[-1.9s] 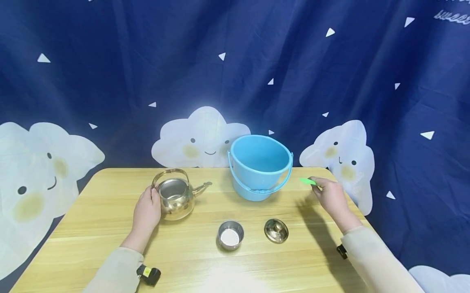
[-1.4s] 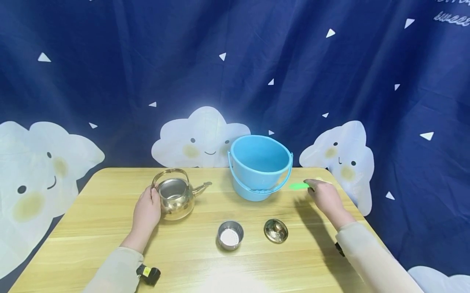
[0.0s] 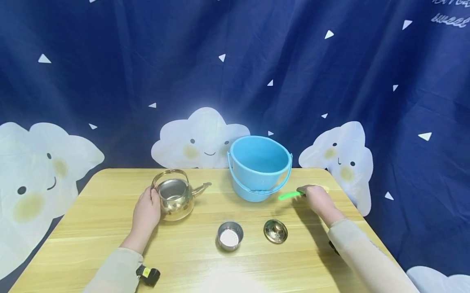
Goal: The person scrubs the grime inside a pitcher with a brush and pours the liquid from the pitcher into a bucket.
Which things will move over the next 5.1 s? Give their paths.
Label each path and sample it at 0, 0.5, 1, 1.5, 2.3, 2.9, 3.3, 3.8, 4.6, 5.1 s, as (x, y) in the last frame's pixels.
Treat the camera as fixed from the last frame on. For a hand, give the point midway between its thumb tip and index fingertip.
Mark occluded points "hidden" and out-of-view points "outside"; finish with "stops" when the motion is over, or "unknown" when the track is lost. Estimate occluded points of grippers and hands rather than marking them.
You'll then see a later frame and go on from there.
green-handled yellow sponge brush: (303, 192) (302, 196) (301, 199) (301, 200) stops

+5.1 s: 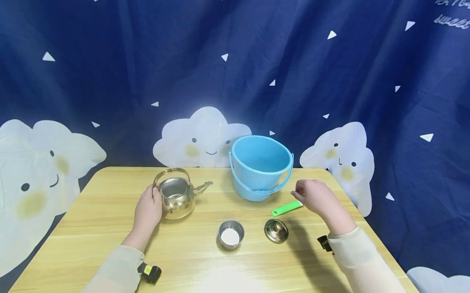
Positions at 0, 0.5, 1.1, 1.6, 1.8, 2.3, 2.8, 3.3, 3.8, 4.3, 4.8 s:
right hand: (296, 196) (287, 193) (269, 191) (252, 188) (246, 187) (232, 184) (219, 180) (211, 177) (205, 178) (199, 181) (196, 185)

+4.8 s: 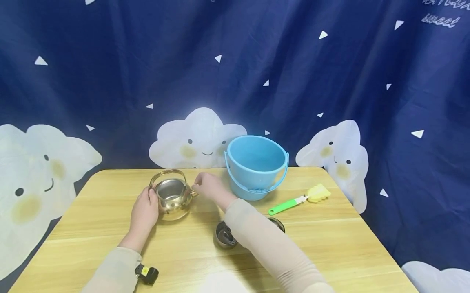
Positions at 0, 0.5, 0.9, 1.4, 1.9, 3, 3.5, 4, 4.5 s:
gold metal teapot pitcher: (173, 199) (174, 199) (174, 200) (173, 199) (173, 199) (172, 200) (173, 198) (174, 193) (178, 184)
left hand: (148, 188) (148, 188) (148, 188) (148, 188) (148, 188) (150, 196) (150, 197) (151, 192) (154, 183)
right hand: (193, 185) (196, 183) (196, 185) (193, 187) (186, 189) (187, 189) (187, 188) (189, 183) (194, 175)

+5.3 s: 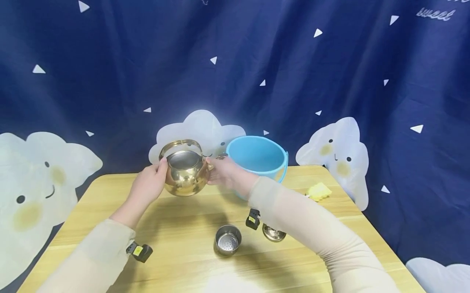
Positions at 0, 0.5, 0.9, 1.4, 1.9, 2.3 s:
gold metal teapot pitcher: (185, 172) (198, 158) (214, 149) (229, 142) (243, 138) (250, 140)
left hand: (162, 170) (175, 153) (192, 143) (209, 137) (226, 129) (234, 134)
right hand: (204, 161) (216, 148) (231, 140) (247, 134) (262, 131) (269, 132)

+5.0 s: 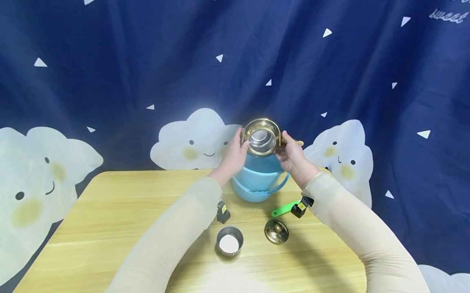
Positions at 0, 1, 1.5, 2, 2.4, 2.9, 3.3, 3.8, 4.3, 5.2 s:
gold metal teapot pitcher: (261, 137) (263, 131) (264, 129) (264, 129) (263, 128) stops
right hand: (281, 133) (284, 130) (285, 126) (284, 127) (284, 126) (284, 123) (285, 121) stops

